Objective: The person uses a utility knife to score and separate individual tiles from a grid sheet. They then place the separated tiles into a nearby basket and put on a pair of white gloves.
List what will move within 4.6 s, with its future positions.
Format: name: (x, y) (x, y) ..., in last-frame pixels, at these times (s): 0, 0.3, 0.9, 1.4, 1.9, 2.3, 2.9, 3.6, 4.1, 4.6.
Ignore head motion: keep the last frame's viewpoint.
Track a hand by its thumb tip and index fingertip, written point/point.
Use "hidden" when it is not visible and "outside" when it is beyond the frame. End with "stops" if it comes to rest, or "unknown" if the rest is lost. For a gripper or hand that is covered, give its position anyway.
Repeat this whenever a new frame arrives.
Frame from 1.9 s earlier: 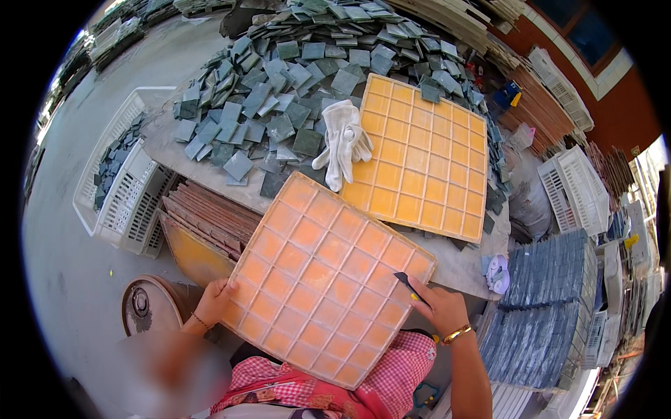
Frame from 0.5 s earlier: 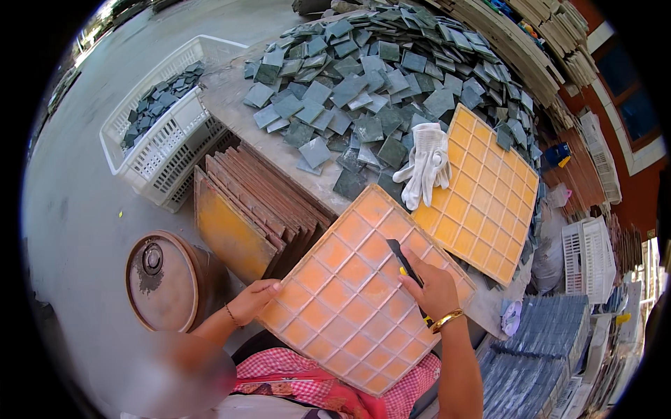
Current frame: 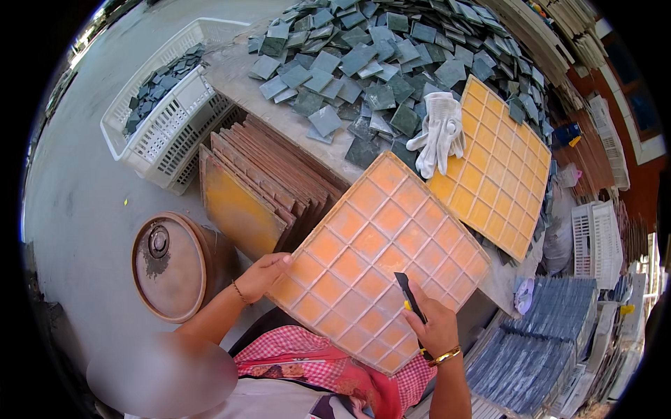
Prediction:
black and yellow utility knife: (414, 309) (422, 350) (393, 365) (392, 369) (385, 380) (374, 356) (371, 370) (371, 350) (363, 351) (364, 365)
left hand: (290, 257)/(300, 267) (279, 255)/(288, 264) (274, 249)/(285, 258) (274, 251)/(285, 259) (275, 252)/(286, 259) (277, 256)/(286, 265) (280, 258)/(288, 268) (282, 261)/(290, 272) (284, 263)/(285, 278) (290, 273)/(285, 262)
right hand: (403, 314)/(413, 283) (409, 353)/(420, 329) (387, 372)/(386, 351) (384, 376)/(384, 356) (379, 386)/(377, 364) (368, 365)/(368, 342) (365, 373)/(363, 350) (368, 358)/(366, 333) (353, 362)/(354, 337) (353, 369)/(358, 341)

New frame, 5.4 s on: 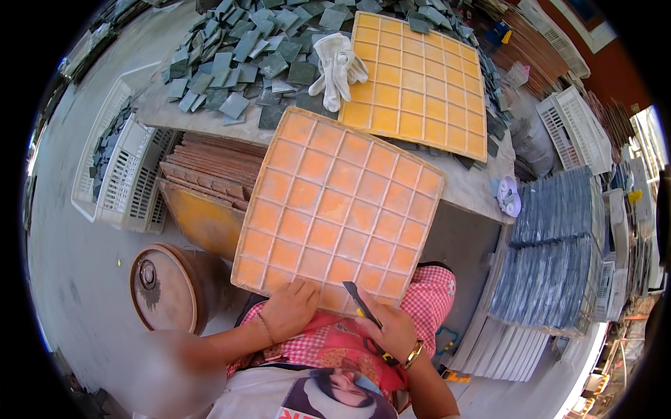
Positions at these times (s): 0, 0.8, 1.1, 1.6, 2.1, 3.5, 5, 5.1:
orange grid tray: (337, 211) (332, 211) (336, 210) (350, 211) (350, 213) stops
black and yellow utility knife: (369, 315) (359, 276) (360, 282) (348, 281) (348, 289) (340, 289) (405, 301) (406, 301)
left hand: (311, 309)/(314, 296) (238, 284)/(224, 270) (250, 248)/(258, 250) (263, 262)/(274, 266) (263, 262)/(274, 267) (263, 259)/(273, 259) (320, 252)/(324, 241) (321, 254)/(325, 244)
right hand: (356, 321)/(360, 288) (355, 289)/(345, 261) (350, 289)/(348, 257) (340, 285)/(352, 254) (341, 285)/(353, 256) (335, 290)/(341, 262) (399, 293)/(420, 268) (399, 293)/(421, 268)

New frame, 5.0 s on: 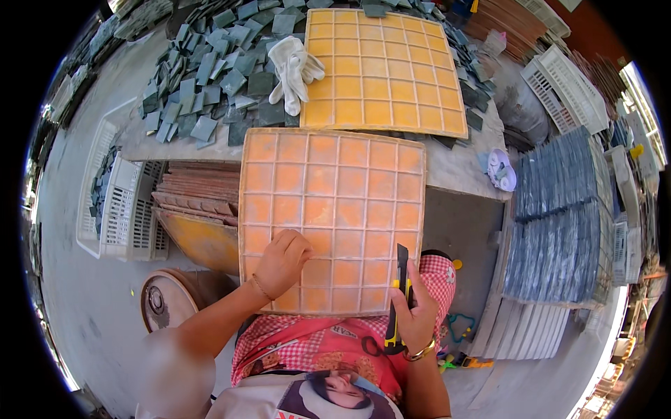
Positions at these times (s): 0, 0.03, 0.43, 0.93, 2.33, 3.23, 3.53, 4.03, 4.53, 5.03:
black and yellow utility knife: (399, 297) (400, 297) (401, 296) (403, 295) (361, 313) (405, 314) (387, 322) (413, 314) stops
left hand: (307, 257)/(309, 246) (308, 259)/(309, 249) (318, 262)/(317, 256) (305, 264)/(304, 257) (230, 319)/(222, 300) (327, 325)/(332, 316) (332, 319)/(332, 309) (325, 313)/(326, 306) (324, 321)/(327, 312) (347, 318)/(352, 311)
right hand: (392, 290)/(411, 261) (392, 290)/(412, 261) (397, 288)/(417, 258) (398, 288)/(418, 259) (361, 320)/(349, 293) (393, 317)/(404, 285) (379, 330)/(381, 297) (400, 323)/(410, 291) (397, 324)/(409, 292) (400, 324)/(417, 292)

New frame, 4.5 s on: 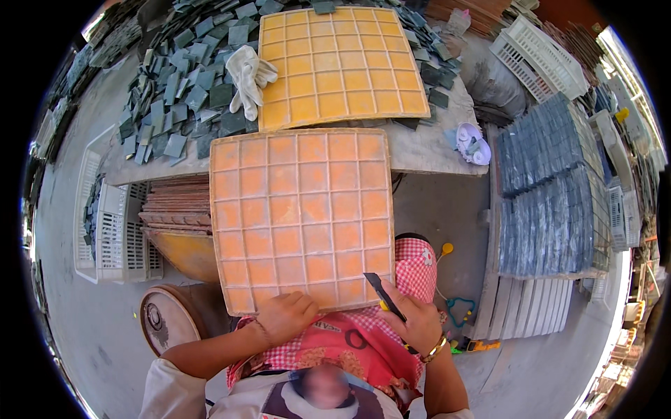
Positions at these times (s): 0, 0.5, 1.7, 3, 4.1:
black and yellow utility knife: (391, 305) (396, 306) (438, 296) (393, 253) (412, 284)
left hand: (308, 318)/(310, 309) (331, 313)/(335, 305) (382, 365)/(415, 348) (230, 230)/(212, 204) (351, 235)/(355, 228)
right hand: (380, 314)/(386, 280) (383, 313)/(395, 279) (424, 293)/(445, 260) (385, 250)/(395, 219) (406, 273)/(425, 246)

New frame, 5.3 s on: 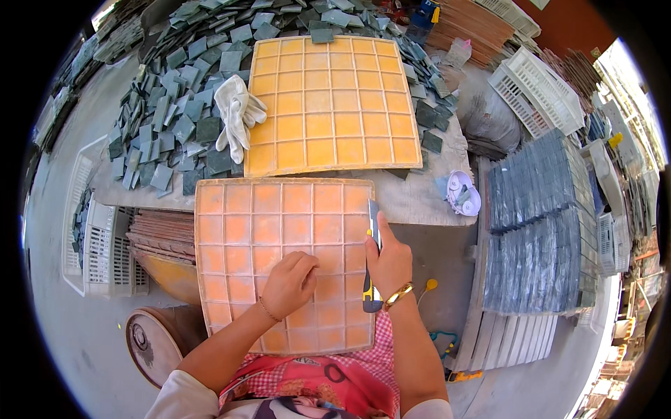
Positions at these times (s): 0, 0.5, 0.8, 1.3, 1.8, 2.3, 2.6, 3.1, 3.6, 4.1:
black and yellow utility knife: (372, 253) (359, 262) (380, 282) (413, 307) (423, 312) (433, 317) (435, 317) (433, 320) (436, 320) (412, 319)
left hand: (311, 273)/(315, 265) (311, 268)/(317, 263) (341, 230)/(345, 220) (344, 208)/(343, 203) (373, 219)/(370, 212) (347, 338)/(359, 296) (323, 290)/(330, 280) (333, 281)/(334, 279) (337, 275)/(338, 274) (335, 316)/(331, 313)
right hand: (363, 240)/(378, 213) (353, 245)/(367, 220) (380, 264)/(395, 241) (414, 293)/(430, 271) (427, 300)/(443, 278) (439, 305)/(455, 286) (440, 305)/(456, 284) (439, 307)/(456, 286) (445, 306)/(463, 285) (415, 308)/(433, 285)

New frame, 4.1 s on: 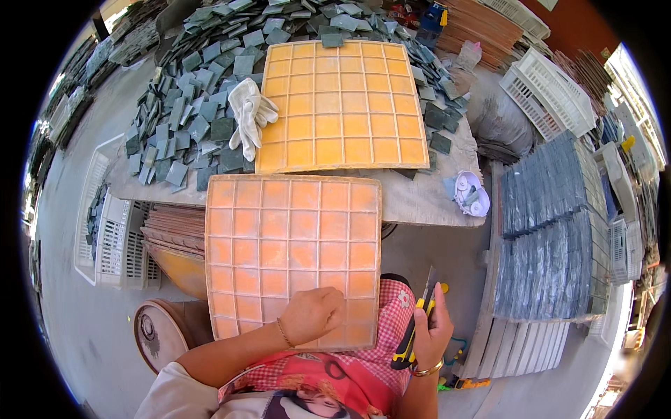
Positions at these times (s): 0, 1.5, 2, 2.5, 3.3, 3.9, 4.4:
orange grid tray: (292, 261) (291, 252) (288, 253) (277, 256) (282, 256) (284, 258) (274, 257)
black and yellow utility knife: (417, 319) (358, 265) (330, 256) (298, 258) (291, 264) (278, 266) (305, 283)
left hand: (339, 313)/(335, 310) (238, 300)/(219, 268) (241, 299)/(221, 267) (235, 296)/(218, 264) (240, 295)/(226, 265) (241, 294)/(229, 265) (248, 274)/(242, 264)
right hand: (420, 309)/(440, 286) (361, 274)/(339, 252) (334, 266)/(314, 241) (305, 267)/(283, 242) (295, 274)/(271, 250) (280, 281)/(265, 254) (298, 284)/(293, 251)

